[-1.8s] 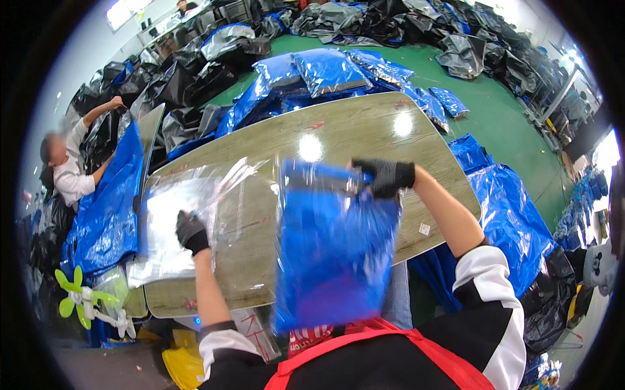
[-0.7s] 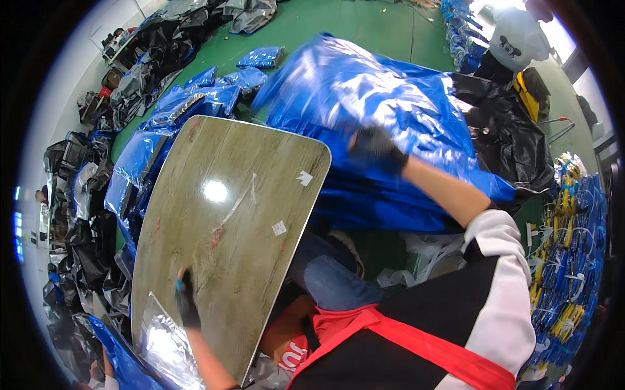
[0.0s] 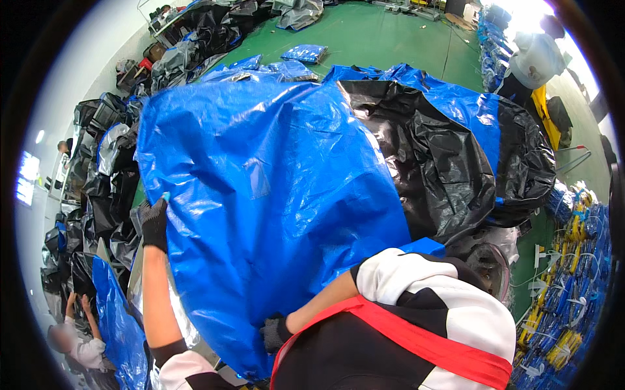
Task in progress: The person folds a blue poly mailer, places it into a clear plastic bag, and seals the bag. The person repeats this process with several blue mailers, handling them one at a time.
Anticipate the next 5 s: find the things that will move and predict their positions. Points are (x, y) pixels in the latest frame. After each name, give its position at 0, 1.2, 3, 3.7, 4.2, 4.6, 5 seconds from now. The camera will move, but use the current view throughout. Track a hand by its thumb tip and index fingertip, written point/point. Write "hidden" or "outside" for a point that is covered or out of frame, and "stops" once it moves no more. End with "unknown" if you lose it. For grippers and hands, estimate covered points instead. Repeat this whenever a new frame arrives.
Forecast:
large blue and black poly mailer: (298, 195) (234, 214) (235, 290) (253, 262) (269, 228) (284, 214) (284, 222)
left hand: (160, 200)/(156, 200) (285, 200)/(266, 177) (271, 266)/(247, 252) (241, 263)/(219, 242) (247, 227)/(229, 205) (340, 176)/(330, 144) (348, 182)/(341, 152)
right hand: (281, 352)/(277, 351) (322, 84)/(332, 78) (351, 232)/(329, 234) (293, 194)/(273, 176) (371, 114)/(367, 107) (361, 100)/(365, 95) (339, 101)/(361, 75)

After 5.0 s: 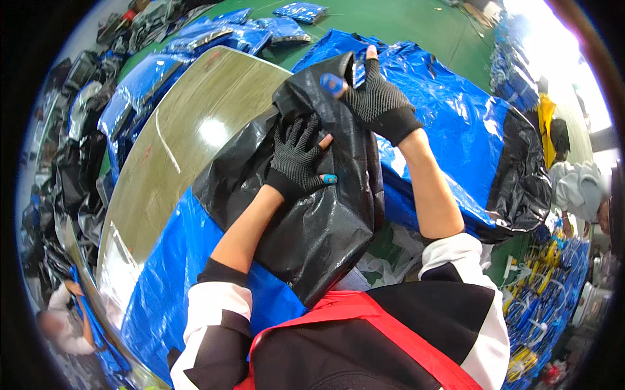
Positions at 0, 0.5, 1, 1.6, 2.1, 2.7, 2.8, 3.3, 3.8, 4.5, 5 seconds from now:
large blue and black poly mailer: (249, 244) (258, 270) (240, 250) (233, 260) (224, 309) (204, 295) (214, 284) (201, 297) (195, 301) (186, 323) (186, 346)
left hand: (329, 181)/(325, 143) (259, 224)/(251, 195) (311, 205)/(322, 180) (240, 247)/(235, 218) outside/(193, 386) outside/(171, 386) (175, 377)/(174, 375) (153, 372)/(155, 369) (148, 380)/(147, 374) outside (163, 378)/(164, 380)
right hand: (334, 86)/(370, 55) (353, 99)/(373, 53) (326, 208)/(325, 199) (262, 156)/(264, 144) (278, 134)/(276, 124) (273, 131)/(282, 117) (274, 132)/(286, 116) (275, 130)/(286, 118) (281, 127)/(292, 113) (149, 334)/(135, 302) (201, 380)/(158, 348)

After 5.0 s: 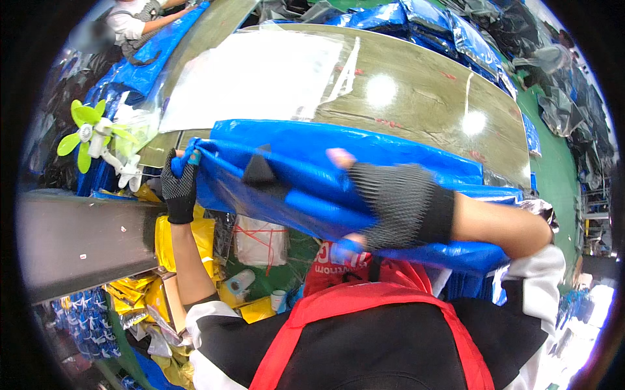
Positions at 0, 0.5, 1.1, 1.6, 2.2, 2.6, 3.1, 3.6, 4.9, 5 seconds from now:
large blue and black poly mailer: (342, 190) (375, 187) (405, 189) (432, 188) (449, 193) (455, 190) (451, 181) (400, 181) (454, 176) (454, 179)
left hand: (196, 157)/(187, 157) (220, 133)/(211, 135) (380, 178)/(391, 144) (403, 180)/(406, 147) (463, 215)/(475, 185) (483, 212)/(490, 176) (488, 250)/(500, 237) (442, 194)/(445, 158) (505, 162)/(494, 136) (498, 164)/(491, 155)
right hand: (349, 244)/(338, 151) (410, 164)/(419, 151) (403, 154)/(411, 157) (487, 181)/(495, 179) (530, 197)/(534, 189) (536, 222)/(540, 216) (463, 216)/(478, 183) (472, 196)/(483, 178) (416, 191)/(408, 179) (410, 198)/(402, 186)

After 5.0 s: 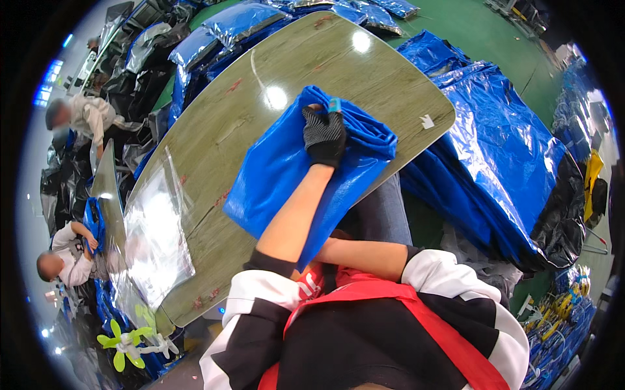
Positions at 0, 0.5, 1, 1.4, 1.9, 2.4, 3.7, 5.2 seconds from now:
large blue and black poly mailer: (303, 175) (312, 175) (318, 178) (324, 140) (334, 126) (327, 175) (274, 259) (331, 240)
clear plastic bag: hidden hidden hidden hidden (224, 204) (227, 211) (196, 189) (287, 146)
left hand: (331, 105)/(318, 104) (306, 116)/(294, 101) (249, 156)/(273, 141) (246, 192)/(232, 193) (264, 232)/(258, 225) (237, 212)/(210, 210) (217, 237)/(213, 232) (281, 217)/(263, 197)
right hand: (287, 231)/(273, 229) (347, 143)/(337, 117) (367, 137)/(361, 128) (360, 145)/(353, 134) (382, 136)/(375, 122) (365, 161)/(354, 150) (239, 176)/(252, 180) (338, 187)/(346, 182)

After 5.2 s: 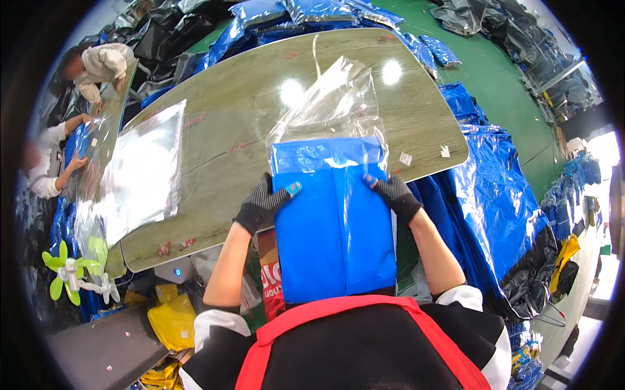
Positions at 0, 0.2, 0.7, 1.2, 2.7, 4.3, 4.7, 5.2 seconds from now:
large blue and black poly mailer: (334, 222) (335, 218) (335, 213) (352, 208) (341, 216) (326, 218) (335, 218) (322, 217)
clear plastic bag: (327, 122) (335, 115) (331, 118) (365, 107) (334, 139) (323, 156) (331, 178) (316, 193)
clear plastic bag: hidden hidden hidden (258, 160) (222, 169) stops
left hand: (298, 182)/(281, 161) (290, 134)/(263, 109) (302, 207)/(284, 178) (299, 176)/(296, 159) (293, 207)/(285, 186) (274, 212)/(274, 193) (269, 218)/(271, 201) (277, 263)/(276, 244)
right hand: (360, 175)/(362, 176) (367, 177)/(361, 182) (376, 220)/(378, 205) (395, 176)/(385, 175) (386, 195)/(376, 185) (361, 226)/(357, 193) (375, 202)/(370, 177) (370, 259)/(360, 241)

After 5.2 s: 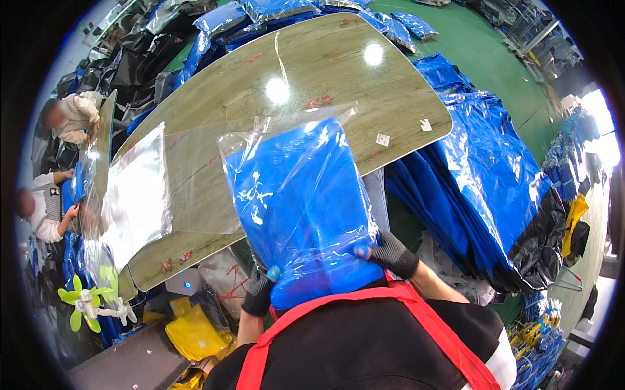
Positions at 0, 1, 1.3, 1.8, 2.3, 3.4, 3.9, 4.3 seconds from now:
large blue and black poly mailer: (305, 213) (308, 193) (310, 193) (311, 193) (309, 195) (292, 183) (301, 199) (311, 203)
clear plastic bag: (296, 190) (308, 197) (310, 196) (311, 193) (307, 188) (290, 176) (297, 192) (307, 196)
left hand: (269, 264)/(268, 245) (238, 165)/(227, 144) (247, 127)/(246, 122) (238, 140)/(239, 130) (213, 106)/(223, 118) (230, 144)/(218, 128) (242, 141)/(237, 132) (238, 136)/(245, 138)
right hand: (355, 249)/(347, 232) (353, 136)/(363, 99) (331, 120)/(348, 92) (346, 117)/(346, 93) (339, 72)/(340, 72) (323, 116)/(322, 99) (305, 109)/(313, 87) (253, 140)/(265, 140)

